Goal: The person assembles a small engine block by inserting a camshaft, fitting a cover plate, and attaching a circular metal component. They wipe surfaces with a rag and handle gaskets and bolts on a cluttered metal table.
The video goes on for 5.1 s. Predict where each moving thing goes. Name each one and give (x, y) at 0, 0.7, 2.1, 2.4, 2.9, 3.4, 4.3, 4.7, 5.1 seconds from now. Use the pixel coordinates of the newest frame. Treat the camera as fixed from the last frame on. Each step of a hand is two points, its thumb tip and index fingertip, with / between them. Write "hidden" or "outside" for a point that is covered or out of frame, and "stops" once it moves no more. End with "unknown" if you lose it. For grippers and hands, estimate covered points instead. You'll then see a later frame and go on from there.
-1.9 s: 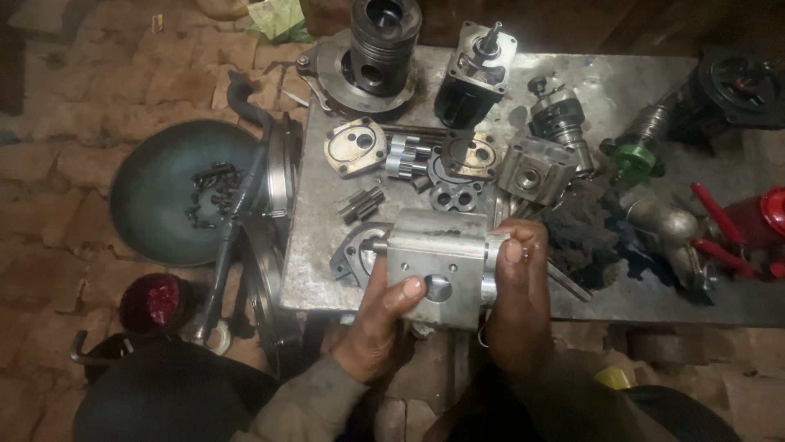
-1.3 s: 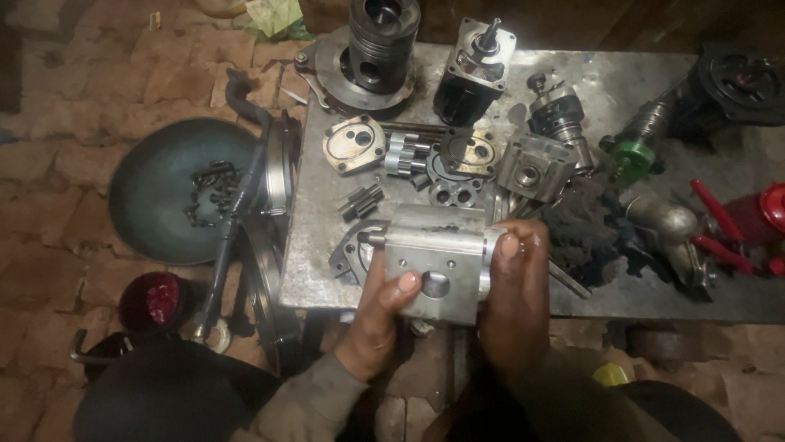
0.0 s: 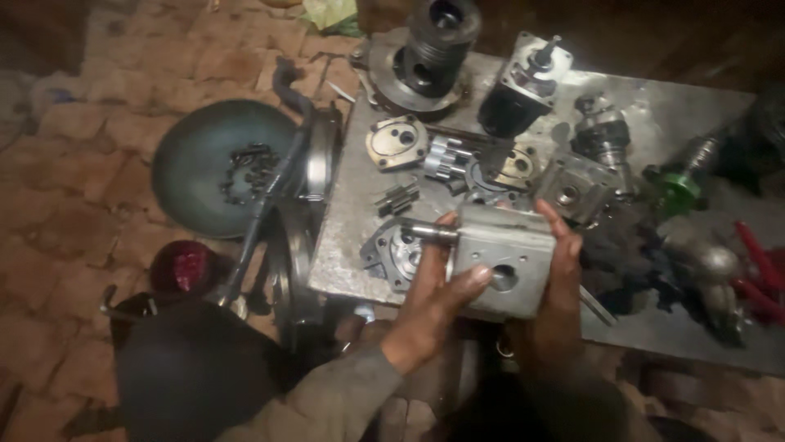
aluminium gear pump housing: (503, 262) (554, 236) (547, 230) (545, 230) (549, 232) (550, 236) (552, 239) (543, 240) (484, 263)
short steel gear shaft: (396, 199) hidden (496, 227) (485, 227) (503, 238) (505, 240) (512, 243) (523, 258) (432, 290)
long tapered drive gear shaft: (432, 232) (542, 205) (503, 203) (504, 202) (524, 204) (524, 210) (533, 214) (535, 211) (431, 247)
left hand: (483, 271)/(466, 210) (412, 196)/(398, 174) (500, 256)/(491, 212) (498, 248)/(484, 213) (511, 268)/(495, 218) (513, 271)/(497, 224) (520, 283)/(513, 219) (474, 256)/(459, 177) (407, 209)/(463, 209)
right hand: (582, 245)/(538, 210) (640, 225)/(561, 193) (605, 212)/(548, 197) (598, 213)/(547, 198) (628, 216)/(549, 192) (631, 222)/(553, 199) (635, 229)/(553, 205) (617, 228)/(531, 208) (539, 244)/(492, 221)

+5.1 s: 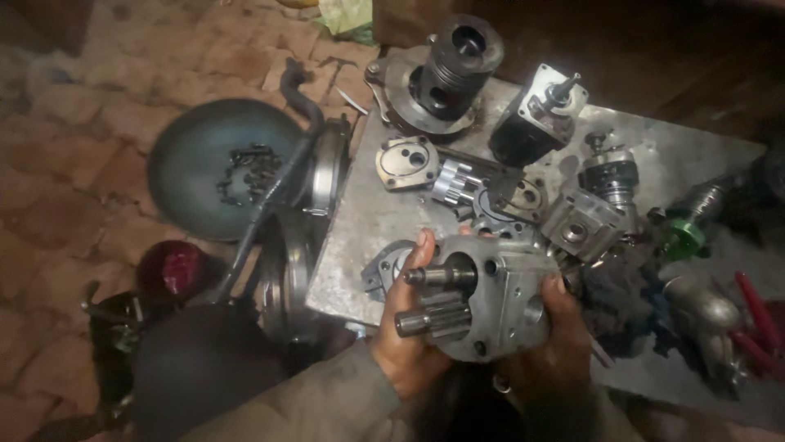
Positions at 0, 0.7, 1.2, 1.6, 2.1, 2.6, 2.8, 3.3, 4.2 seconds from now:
aluminium gear pump housing: (493, 298) (455, 270) (447, 271) (449, 283) (449, 289) (441, 282) (433, 277) (434, 279) (452, 282)
short steel gear shaft: (437, 322) (426, 320) (426, 319) (430, 326) (442, 333) (438, 314) (448, 318) (513, 325) hidden
long tapered drive gear shaft: (439, 276) (452, 260) (447, 262) (441, 268) (447, 284) (448, 276) (444, 269) (422, 257) (468, 265)
left hand: (419, 236)/(476, 241) (415, 239)/(423, 218) (413, 243)/(418, 219) (413, 264)/(432, 260) (423, 259)/(435, 242) (414, 254)/(414, 234) (406, 250)/(399, 229) (395, 245)/(422, 232) (427, 267)/(414, 229)
right hand: (551, 283)/(502, 253) (411, 350)/(437, 305) (425, 335)/(427, 291) (425, 344)/(425, 290) (428, 345)/(444, 311) (426, 329)/(455, 301) (426, 331)/(462, 302) (520, 279)/(507, 265) (489, 300)/(470, 277)

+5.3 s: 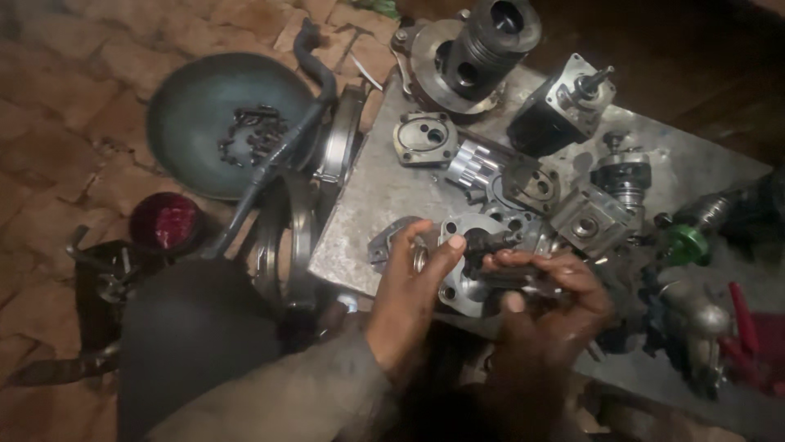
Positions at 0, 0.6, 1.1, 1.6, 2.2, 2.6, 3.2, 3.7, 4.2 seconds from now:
aluminium gear pump housing: (464, 264) (455, 257) (455, 259) (468, 257) (471, 258) (471, 256) (471, 250) (476, 252) (480, 253)
short steel gear shaft: (521, 282) (485, 286) (487, 296) (493, 307) stops
long tapered drive gear shaft: (491, 242) (488, 243) (496, 255) (507, 269) (510, 273) stops
left hand: (452, 241)/(439, 226) (448, 242)/(424, 215) (456, 250)/(427, 211) (461, 260)/(431, 209) (464, 259)/(435, 206) (464, 258)/(435, 205) (464, 256)/(434, 200) (466, 257)/(436, 200) (467, 256)/(442, 201)
right hand: (503, 299)/(558, 277) (474, 304)/(496, 261) (470, 314)/(527, 288) (475, 326)/(529, 302) (473, 326)/(483, 295) (476, 332)/(521, 299) (471, 336)/(498, 294) (473, 335)/(496, 298) (481, 331)/(501, 292)

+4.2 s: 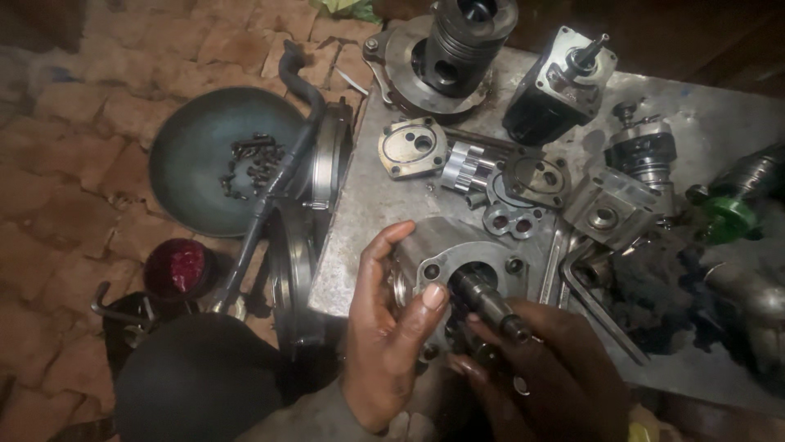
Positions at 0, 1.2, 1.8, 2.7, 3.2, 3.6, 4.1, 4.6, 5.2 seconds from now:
aluminium gear pump housing: (454, 280) (463, 278) (471, 287) (474, 279) (527, 286) (552, 261) (530, 272) (523, 276) (467, 284)
short steel gear shaft: (473, 341) (476, 336) (456, 318) (430, 293) (526, 310) (541, 279) hidden hidden hidden
long tapered drive gear shaft: (491, 304) (500, 306) (489, 302) (402, 247) (514, 261) (526, 236) (466, 259) (455, 280) (440, 286)
silver figure-eight bushing block: hidden hidden hidden hidden (426, 268) (426, 268) (426, 289) (435, 306) (418, 312)
grey flanged cover plate: hidden hidden hidden hidden (425, 279) (425, 279) (426, 296) (432, 308) (420, 312)
left hand: (436, 289)/(411, 226) (446, 287)/(413, 220) (437, 284)/(422, 220) (403, 263)/(449, 252) (412, 240)/(430, 204) (426, 337)/(384, 216) (435, 337)/(397, 241) (442, 352)/(402, 255) (440, 357)/(403, 256)
right hand: (469, 363)/(482, 322) (481, 362)/(488, 329) (470, 332)/(510, 246) (538, 307)/(502, 265) (608, 278)/(537, 245) (616, 257)/(561, 229) (547, 264)/(536, 242) (524, 277)/(543, 235) (451, 304)/(464, 243)

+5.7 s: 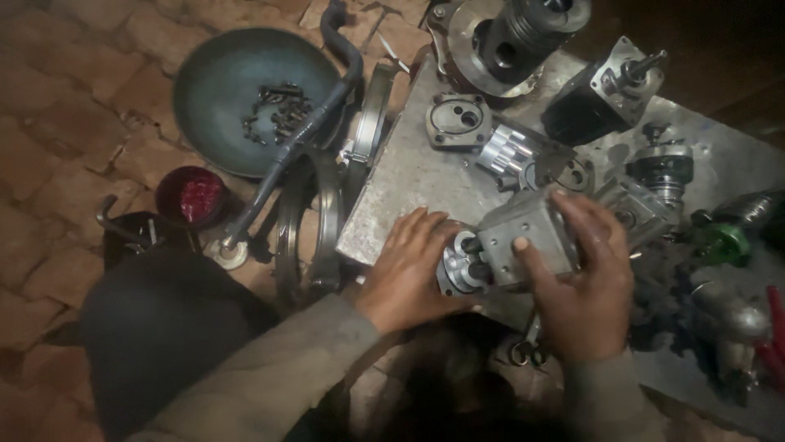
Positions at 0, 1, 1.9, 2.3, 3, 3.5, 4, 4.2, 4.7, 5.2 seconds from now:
aluminium gear pump housing: (527, 241) (564, 257) (590, 264) (590, 265) (595, 264) (593, 258) (569, 256) (526, 259) (527, 256) (554, 252)
short steel gear shaft: (480, 270) (508, 280) (532, 279) (525, 277) (542, 279) (531, 271) hidden hidden hidden (523, 268)
long tapered drive gear shaft: (471, 244) (505, 252) (521, 247) (514, 246) (519, 241) (516, 233) (483, 227) (446, 228) (456, 227) (507, 223)
silver figure-eight bushing block: (459, 263) (478, 261) stops
grey flanged cover plate: (454, 269) hidden (481, 263) stops
left hand: (470, 308)/(459, 225) (496, 298)/(487, 261) (528, 296)/(505, 278) (527, 284)/(516, 273) (539, 273)/(518, 270) (524, 261)/(519, 266) (503, 262)/(513, 259) (480, 252)/(506, 234) (480, 243)/(511, 230) (528, 271)/(523, 239)
right hand: (523, 247)/(554, 196) (576, 248)/(571, 225) (611, 259)/(599, 235) (607, 261)/(606, 231) (622, 259)/(608, 236) (624, 260)/(599, 232) (588, 275)/(605, 222) (537, 306)/(626, 243) (554, 319)/(630, 278) (599, 267)/(557, 241)

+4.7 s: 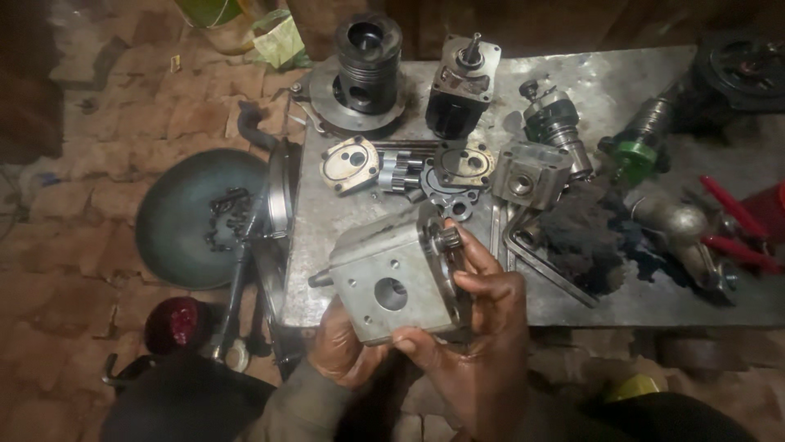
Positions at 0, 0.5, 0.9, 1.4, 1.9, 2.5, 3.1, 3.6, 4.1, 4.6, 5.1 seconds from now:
aluminium gear pump housing: (395, 277) (438, 258) (434, 276) (474, 269) (465, 276) (461, 291) (455, 293) (466, 282) (471, 283) (463, 289) (457, 294)
short steel gear shaft: hidden (415, 284) (436, 295) (475, 288) (459, 292) (450, 309) (444, 310) (461, 298) (463, 303) (452, 308) hidden
long tapered drive gear shaft: (321, 280) (392, 250) (419, 258) (464, 251) (440, 261) (425, 283) (419, 287) (440, 268) (440, 273) (419, 280) (413, 284)
silver figure-eight bushing block: (342, 302) (342, 302) (342, 302) (342, 302) (357, 308) (350, 334) (353, 337) (347, 334) (361, 339) (365, 327) (381, 319)
grey flanged cover plate: (304, 314) (304, 314) (304, 314) (304, 314) (356, 313) (359, 328) (374, 326) (388, 312) hidden hidden hidden
left hand: (367, 279)/(403, 252) (411, 286)/(412, 257) (407, 299)/(395, 250) (405, 337)/(358, 243) (411, 332)/(364, 249) (394, 345)/(341, 302) (391, 345)/(337, 324) (407, 330)/(361, 286) (412, 343)/(384, 262) (436, 345)/(405, 259) (439, 356)/(409, 266)
right hand: (400, 330)/(458, 267) (477, 256)/(447, 244) (489, 259)/(438, 250) (525, 256)/(478, 239) (505, 265)/(478, 253) (485, 268)/(461, 268) (479, 273)/(446, 269) (503, 266)/(466, 252) (508, 266)/(473, 261) (498, 266)/(466, 271) (490, 269)/(449, 271)

